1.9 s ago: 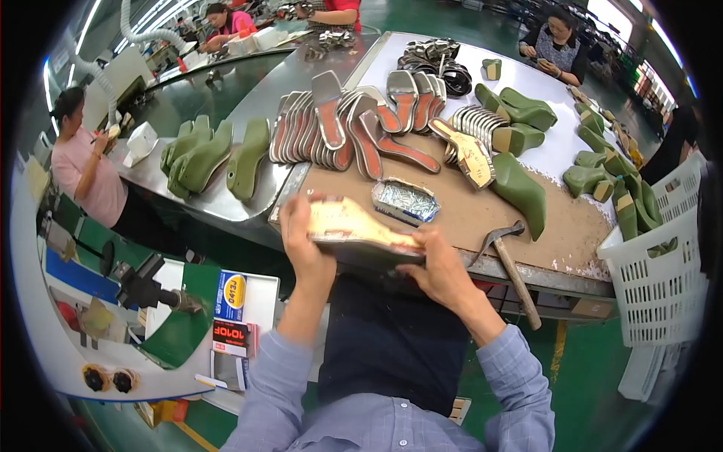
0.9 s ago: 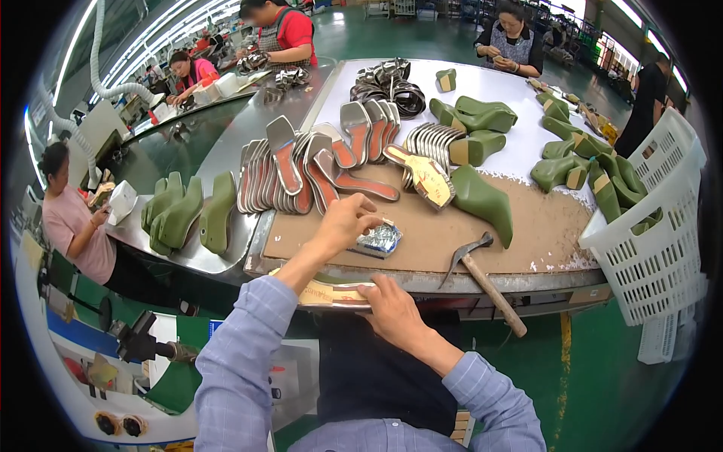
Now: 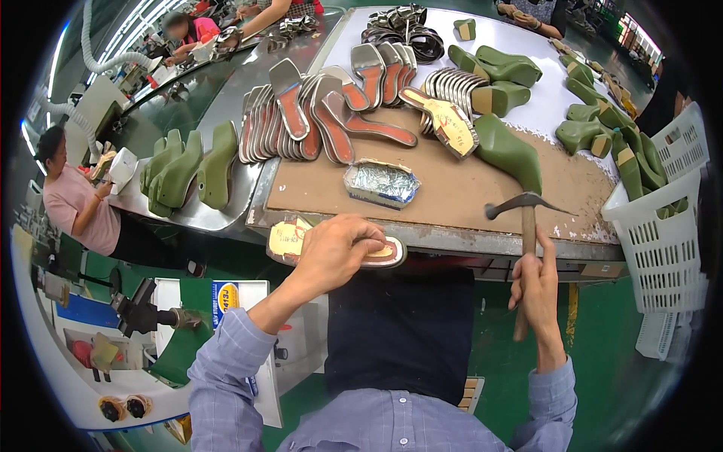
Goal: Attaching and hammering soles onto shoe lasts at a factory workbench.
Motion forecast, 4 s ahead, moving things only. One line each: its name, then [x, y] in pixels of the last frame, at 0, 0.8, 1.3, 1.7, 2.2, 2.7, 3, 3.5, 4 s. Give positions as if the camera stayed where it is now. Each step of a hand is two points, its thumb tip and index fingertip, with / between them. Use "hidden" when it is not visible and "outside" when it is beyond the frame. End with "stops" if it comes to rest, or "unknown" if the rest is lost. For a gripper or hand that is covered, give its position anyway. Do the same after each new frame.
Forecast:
hammer with wooden handle: [529, 240] [491, 253] [481, 250] [460, 227] [478, 218] [515, 214] [521, 216] [490, 203] [499, 213]
green shoe last: hidden hidden hidden hidden hidden [233, 193] [240, 174] [210, 168] [210, 168]
gold and red sole: [337, 245] [334, 247] [336, 247] [333, 250] [328, 247] [278, 206] [255, 186] [240, 182] [226, 179]
green shoe last: [509, 150] [509, 150] [509, 150] [509, 150] [509, 150] [509, 150] [509, 150] [509, 150] [533, 147]
gold and red sole: [290, 99] [290, 99] [290, 99] [290, 99] [290, 99] [290, 99] [290, 99] [285, 92] [275, 84]
left hand: [373, 246]/[376, 242] [369, 264]/[370, 226] [363, 271]/[366, 237] [364, 273]/[361, 243] [368, 270]/[367, 236] [244, 232]/[227, 222] [231, 197]/[213, 200] [298, 123]/[270, 113] [286, 111]/[279, 98]
right hand: [534, 252]/[536, 226] [487, 295]/[503, 254] [499, 304]/[502, 264] [487, 287]/[486, 245] [495, 257]/[493, 228] [519, 247]/[525, 221] [524, 248]/[529, 221] [511, 236]/[509, 220] [559, 161]/[555, 162]

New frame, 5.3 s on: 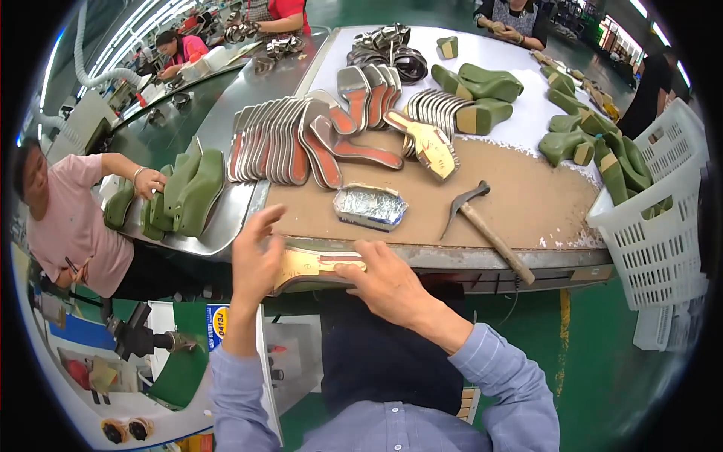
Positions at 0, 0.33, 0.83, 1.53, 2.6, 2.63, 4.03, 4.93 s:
hammer with wooden handle: [485, 229] [485, 229] [485, 229] [482, 224] [445, 252] [456, 250] [459, 238] [557, 223]
green shoe last: [316, 284] [341, 280] [337, 275] [367, 280] [375, 277] [377, 278] hidden [195, 179]
gold and red sole: [316, 267] [340, 264] [341, 261] [326, 260] [326, 263] [327, 264] [319, 267] hidden
gold and red sole: [426, 142] [426, 142] [426, 142] [426, 142] [426, 142] [426, 142] [426, 142] [473, 121]
left hand: [279, 233]/[280, 207] [375, 212]/[376, 204] [380, 194]/[372, 189] [369, 256]/[369, 249] [372, 273]/[366, 252] [373, 278]/[364, 247] [360, 283]/[343, 244] [207, 173]/[185, 163]
right hand: [356, 290]/[344, 264] [363, 292]/[357, 264] [361, 289]/[360, 259] [504, 257]/[492, 232] [468, 304]/[466, 268] [472, 305]/[472, 268] [477, 281]/[473, 256] [508, 121]/[513, 114]

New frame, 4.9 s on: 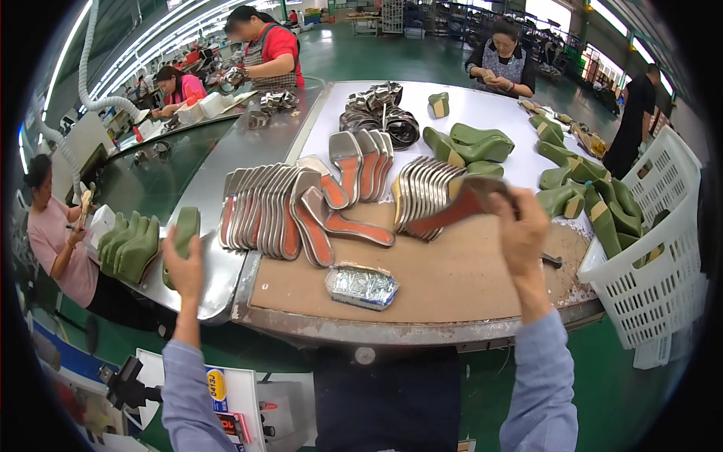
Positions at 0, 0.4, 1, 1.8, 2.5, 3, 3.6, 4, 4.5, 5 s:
hammer with wooden handle: [547, 262] [547, 262] [547, 262] [547, 262] [547, 262] [547, 262] [547, 262] [547, 262] [545, 283] [445, 357]
green shoe last: [183, 243] [199, 262] stops
green shoe last: [480, 174] [474, 180] [491, 212] [344, 402] [319, 352] [331, 362] [323, 362] [350, 369] [364, 368] hidden
gold and red sole: [463, 205] [323, 311] [284, 357] [315, 342] [307, 329] [330, 346] [315, 341] stops
left hand: [195, 239]/[173, 226] [328, 311]/[342, 310] [290, 361]/[286, 345] [328, 366]/[366, 360] [245, 303]/[253, 283] [364, 286]/[364, 276] [365, 268]/[362, 262] [355, 335]/[356, 327] [361, 343]/[357, 337] [368, 344]/[361, 337]
right hand: [497, 197]/[502, 189] [477, 169]/[484, 164] [514, 242]/[517, 217] [378, 403]/[390, 356] [367, 349]/[364, 310] [362, 362]/[357, 328] [360, 358]/[352, 327] [361, 370]/[360, 327] [547, 304]/[546, 283] [454, 393]/[458, 367]

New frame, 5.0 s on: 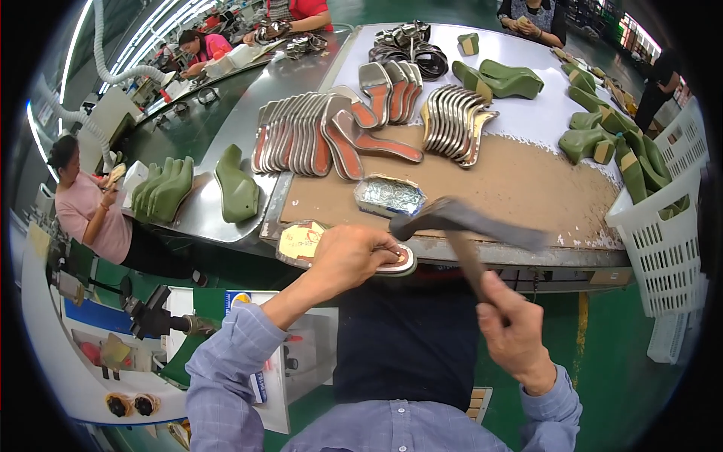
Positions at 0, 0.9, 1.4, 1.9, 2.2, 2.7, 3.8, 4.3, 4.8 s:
hammer with wooden handle: [469, 260] [606, 250] [456, 272] [522, 212] [519, 261] [517, 211] [517, 211] [515, 204] [531, 197]
green shoe last: [236, 185] [236, 185] [236, 185] [236, 185] [236, 185] [231, 172] [201, 181] [200, 178] [203, 184]
green shoe last: hidden hidden hidden hidden [346, 233] [346, 233] [227, 195] [218, 182] [213, 182]
gold and red sole: [345, 250] [351, 253] [350, 253] [350, 255] [350, 255] [350, 255] hidden [243, 185] [248, 190]
left hand: [396, 254]/[389, 248] [371, 278]/[372, 247] [371, 278]/[372, 247] [321, 209]/[320, 186] [302, 207]/[303, 190] [257, 195]/[225, 173] [243, 191]/[233, 203] [237, 196]/[211, 181] [202, 194]/[189, 185]
right hand: [478, 309]/[482, 274] [538, 327]/[564, 301] [467, 314]/[468, 282] [534, 242]/[527, 218] [504, 302]/[518, 271] [431, 299]/[433, 239] [260, 213]/[261, 218] [527, 225]/[537, 205] [541, 226]/[541, 207]

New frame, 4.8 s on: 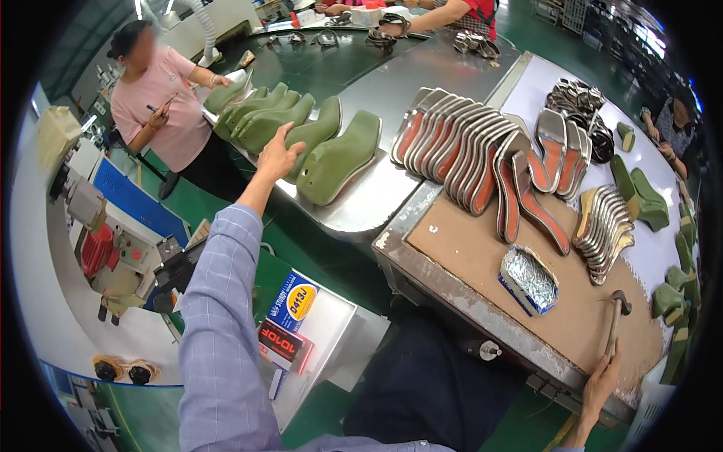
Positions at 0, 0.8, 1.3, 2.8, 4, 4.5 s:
hammer with wooden handle: [613, 330] [370, 259] [485, 292] [608, 365] stops
green shoe last: [311, 136] [275, 184] [257, 158] [289, 132] stops
green shoe last: [667, 299] hidden hidden [668, 299] [622, 278] [630, 272]
gold and red sole: [541, 217] hidden hidden [533, 216] [531, 194] [538, 294]
green shoe last: hidden hidden hidden [678, 310] [649, 274] [655, 289]
left hand: [302, 145]/[289, 126] [255, 184]/[273, 183] [235, 165]/[234, 161] [534, 226]/[516, 201] [503, 192]/[514, 185] [504, 266]/[513, 266]
right hand: [604, 359]/[614, 341] [352, 305]/[378, 277] [463, 332]/[482, 307] [659, 292]/[674, 297] [644, 318]/[650, 293] [643, 271]/[633, 268]

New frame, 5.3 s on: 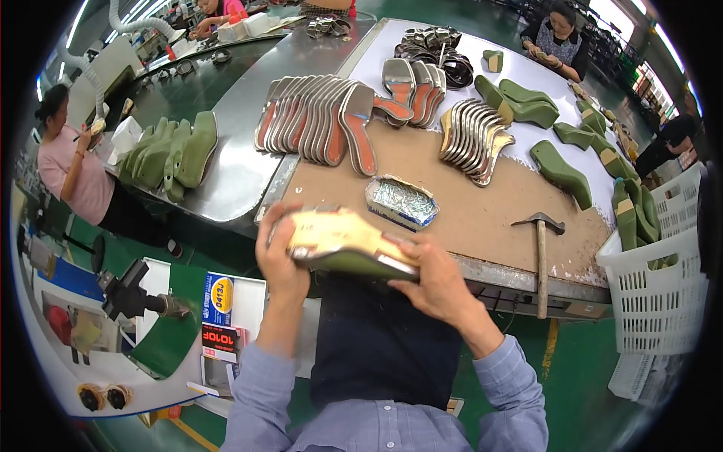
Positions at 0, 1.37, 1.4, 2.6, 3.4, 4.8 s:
hammer with wooden handle: [542, 258] [542, 258] [542, 258] [470, 268] [599, 256] [498, 254]
green shoe last: [355, 263] [376, 271] [374, 275] [389, 281] [386, 280] [384, 276]
gold and red sole: [350, 236] [335, 244] [334, 245] [347, 250] [349, 256] [341, 255]
left hand: [288, 217]/[286, 202] [389, 237]/[388, 228] [386, 239]/[385, 231] [396, 274]/[395, 247] [381, 279]/[372, 244] [378, 285]/[384, 242]
right hand: [395, 281]/[408, 245] [392, 288]/[398, 249] [391, 290]/[398, 248] [484, 313]/[493, 280] [545, 328]/[584, 289] [507, 290]/[508, 266]

